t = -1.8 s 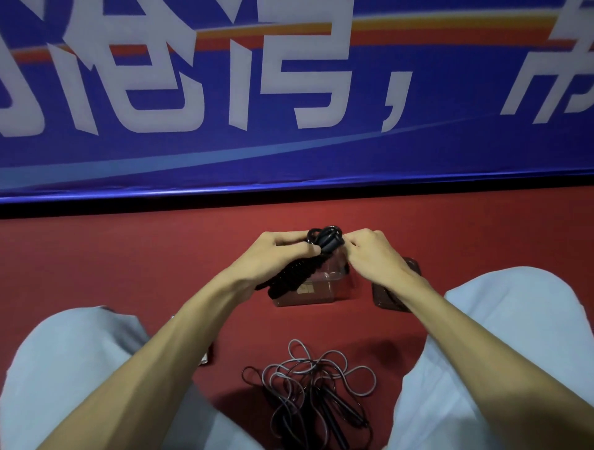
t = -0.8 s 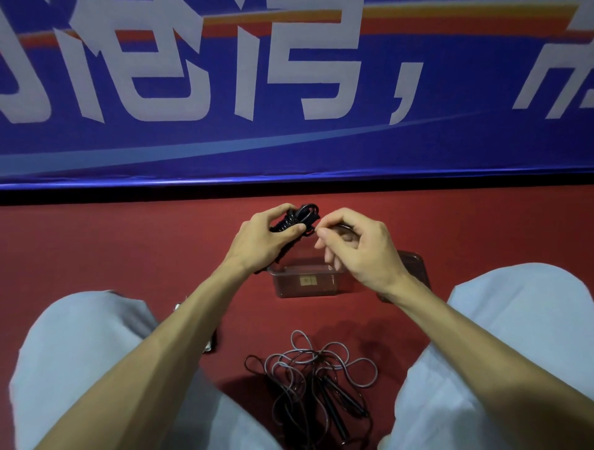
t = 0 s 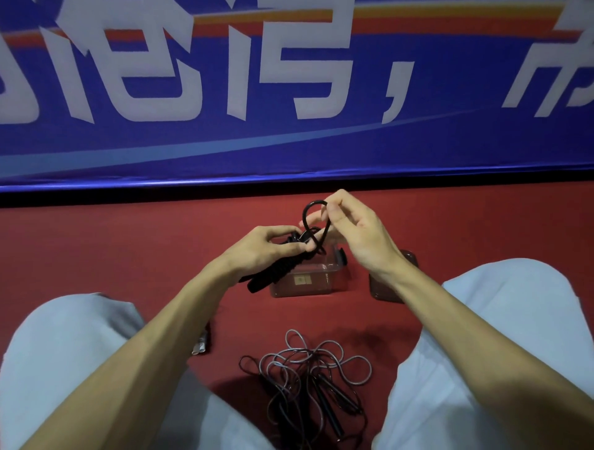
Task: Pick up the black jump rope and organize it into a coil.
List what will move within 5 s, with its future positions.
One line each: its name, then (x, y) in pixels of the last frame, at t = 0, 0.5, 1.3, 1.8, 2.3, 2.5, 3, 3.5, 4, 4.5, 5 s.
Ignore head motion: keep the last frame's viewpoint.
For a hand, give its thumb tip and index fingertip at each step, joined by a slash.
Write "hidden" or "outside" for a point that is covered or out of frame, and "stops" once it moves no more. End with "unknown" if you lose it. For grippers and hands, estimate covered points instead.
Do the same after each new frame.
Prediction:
black jump rope: (290, 260) (288, 258) (291, 259) (297, 257) (298, 258) (299, 260) (292, 261) (296, 241) (305, 262) (302, 254) (298, 258)
left hand: (309, 244)/(312, 238) (301, 235)/(304, 243) (304, 234)/(308, 232) (312, 230)/(312, 218) (313, 233)/(300, 215) (314, 231)/(306, 223) (308, 234)/(296, 233) (313, 249)/(296, 225) (312, 271)/(308, 242) (316, 263)/(306, 243) (304, 267)/(299, 251)
right hand: (324, 203)/(322, 219) (321, 216)/(318, 202) (316, 231)/(315, 224) (317, 224)/(322, 220) (314, 228)/(320, 226) (315, 230)/(323, 226) (317, 237)/(311, 225) (314, 239)/(319, 234) (314, 245)/(316, 248) (351, 204)/(347, 207) (354, 209)/(348, 212)

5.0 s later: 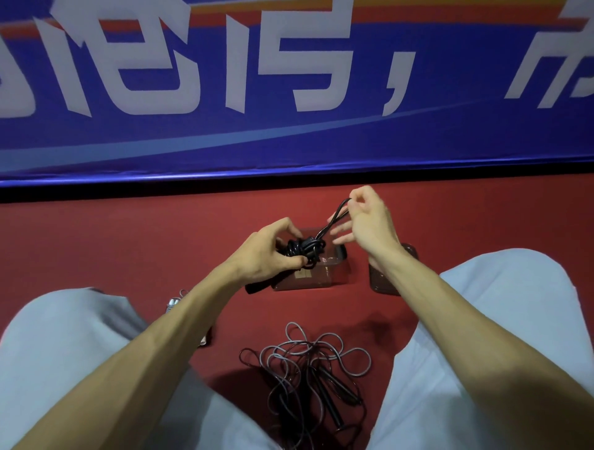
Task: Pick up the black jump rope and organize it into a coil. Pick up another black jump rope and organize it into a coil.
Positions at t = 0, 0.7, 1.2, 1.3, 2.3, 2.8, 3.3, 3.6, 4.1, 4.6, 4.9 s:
black jump rope: (297, 251) (256, 260) (181, 301) (172, 307) (181, 315) stops
dark jump rope with black handles: (336, 384) (336, 384) (336, 384) (336, 384) (336, 384) (335, 376) (333, 369) (323, 314) (318, 226) (287, 209) (290, 195)
left hand: (303, 259)/(298, 243) (269, 259)/(265, 244) (195, 288)/(188, 287) (183, 292)/(174, 296) (224, 299)/(228, 301) (301, 350)/(308, 343) (305, 331)/(308, 329) (315, 280)/(309, 284) (286, 193)/(293, 191) (269, 226)/(267, 210) (276, 201)/(280, 203)
right hand: (353, 201)/(347, 204) (313, 219)/(302, 214) (236, 265)/(234, 258) (229, 276)/(226, 270) (289, 293)/(282, 297) unknown

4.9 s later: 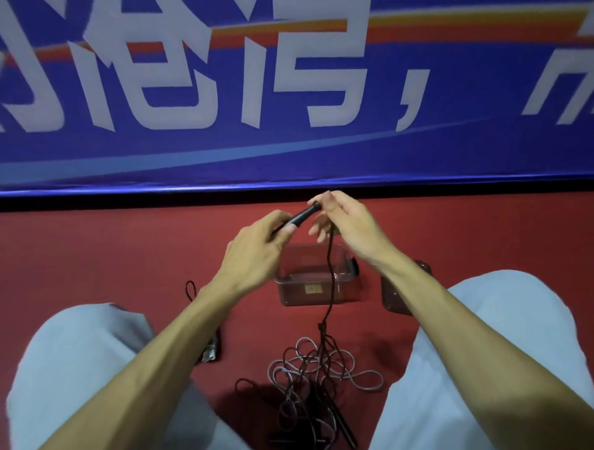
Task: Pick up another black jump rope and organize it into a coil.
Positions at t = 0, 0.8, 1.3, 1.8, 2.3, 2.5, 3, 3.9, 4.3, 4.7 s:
dark jump rope with black handles: (306, 215) (284, 226) (298, 234) (252, 225) (245, 227) (275, 223) (311, 245) (248, 235) (305, 243) (300, 246)
left hand: (292, 221)/(295, 223) (287, 240)/(285, 256) (315, 245)/(315, 251) (263, 196)/(267, 197) (250, 203)/(258, 201) (287, 232)/(294, 228) (324, 258)/(332, 257) (259, 212)/(267, 210) (315, 259)/(325, 258) (315, 249)/(324, 249)
right hand: (319, 193)/(307, 207) (339, 216)/(336, 215) (358, 182)/(354, 184) (300, 276)/(294, 277) (302, 244)/(299, 248) (323, 214)/(317, 217) (348, 200)/(343, 200) (314, 240)/(310, 238) (343, 198)/(340, 193) (350, 194)/(350, 194)

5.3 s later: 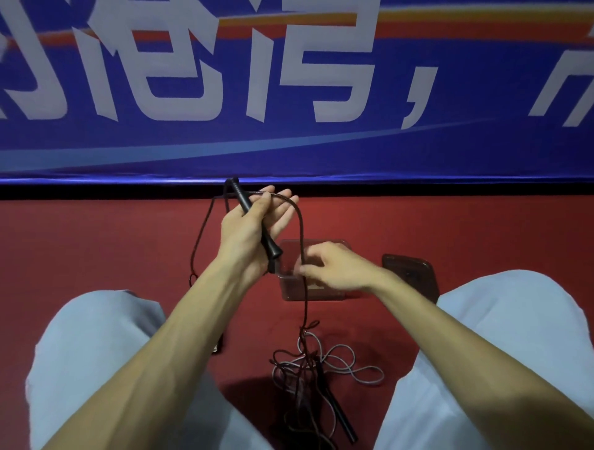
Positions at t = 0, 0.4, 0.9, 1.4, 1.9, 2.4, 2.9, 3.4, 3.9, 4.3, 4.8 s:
dark jump rope with black handles: (260, 227) (277, 223) (310, 240) (267, 229) (257, 226) (301, 237) (276, 232) (251, 223) (301, 234) (285, 242) (262, 235)
left hand: (269, 193)/(277, 190) (294, 217)/(300, 220) (325, 246)/(330, 247) (277, 193)/(284, 190) (268, 199)/(278, 198) (321, 234)/(327, 238) (290, 197)/(297, 201) (251, 188)/(263, 189) (319, 234)/(326, 235) (309, 227)/(311, 227) (270, 195)/(275, 194)
right hand: (296, 271)/(295, 273) (335, 210)/(326, 211) (373, 184)/(372, 186) (327, 255)/(305, 245) (329, 232)/(319, 233) (360, 194)/(355, 188) (331, 230)/(316, 228) (334, 244)/(319, 239) (360, 195)/(357, 182) (357, 199)/(353, 192) (318, 242)/(310, 244)

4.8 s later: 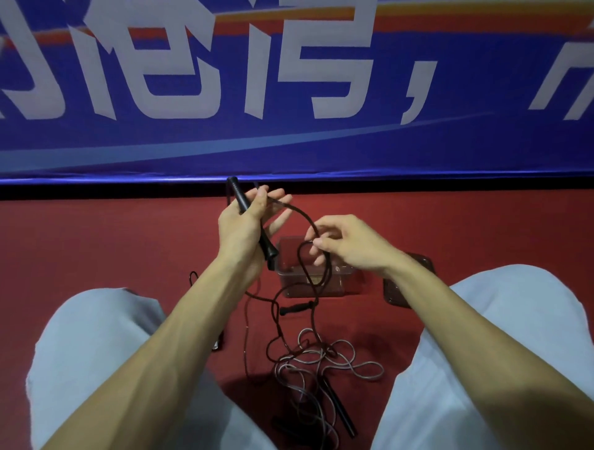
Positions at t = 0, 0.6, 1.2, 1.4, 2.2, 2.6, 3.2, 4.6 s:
dark jump rope with black handles: (259, 232) (292, 231) (301, 246) (300, 241) (276, 235) (252, 230) (303, 239) (247, 237)
left hand: (266, 192)/(272, 191) (309, 228)/(309, 235) (306, 252)/(296, 261) (315, 241)/(317, 247) (297, 211)/(294, 212) (256, 194)/(253, 197) (319, 240)/(326, 234) (250, 209)/(250, 209)
right hand: (316, 239)/(307, 241) (345, 207)/(340, 213) (363, 187)/(360, 191) (343, 194)/(340, 197) (326, 227)/(319, 219) (311, 273)/(303, 277) (352, 185)/(348, 187) (360, 245)/(327, 223)

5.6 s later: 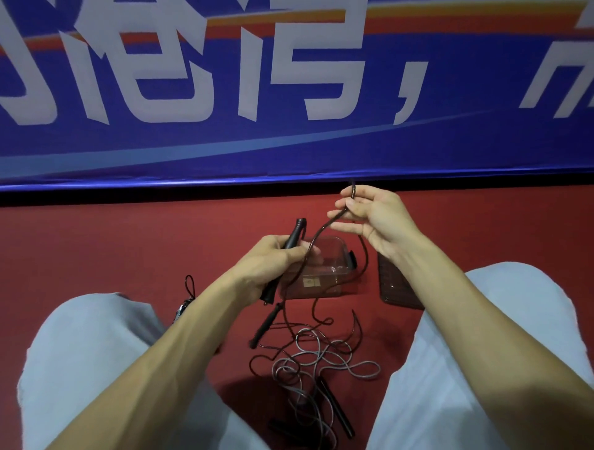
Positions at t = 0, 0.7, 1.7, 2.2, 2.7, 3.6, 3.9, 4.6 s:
dark jump rope with black handles: (291, 251) (270, 241) (308, 242) (308, 235) (309, 230) (273, 197) (243, 195) (241, 192)
left hand: (306, 250)/(318, 257) (283, 205)/(290, 206) (319, 250)/(303, 258) (313, 243)/(292, 245) (298, 241)/(295, 227) (283, 201)/(280, 223) (254, 190)/(266, 205) (247, 191)/(261, 202)
right hand: (346, 204)/(339, 196) (319, 257)/(298, 246) (330, 209)/(331, 215) (326, 206)/(331, 248) (324, 214)/(333, 235) (310, 211)/(314, 228) (281, 252)/(287, 258) (298, 273)/(314, 291)

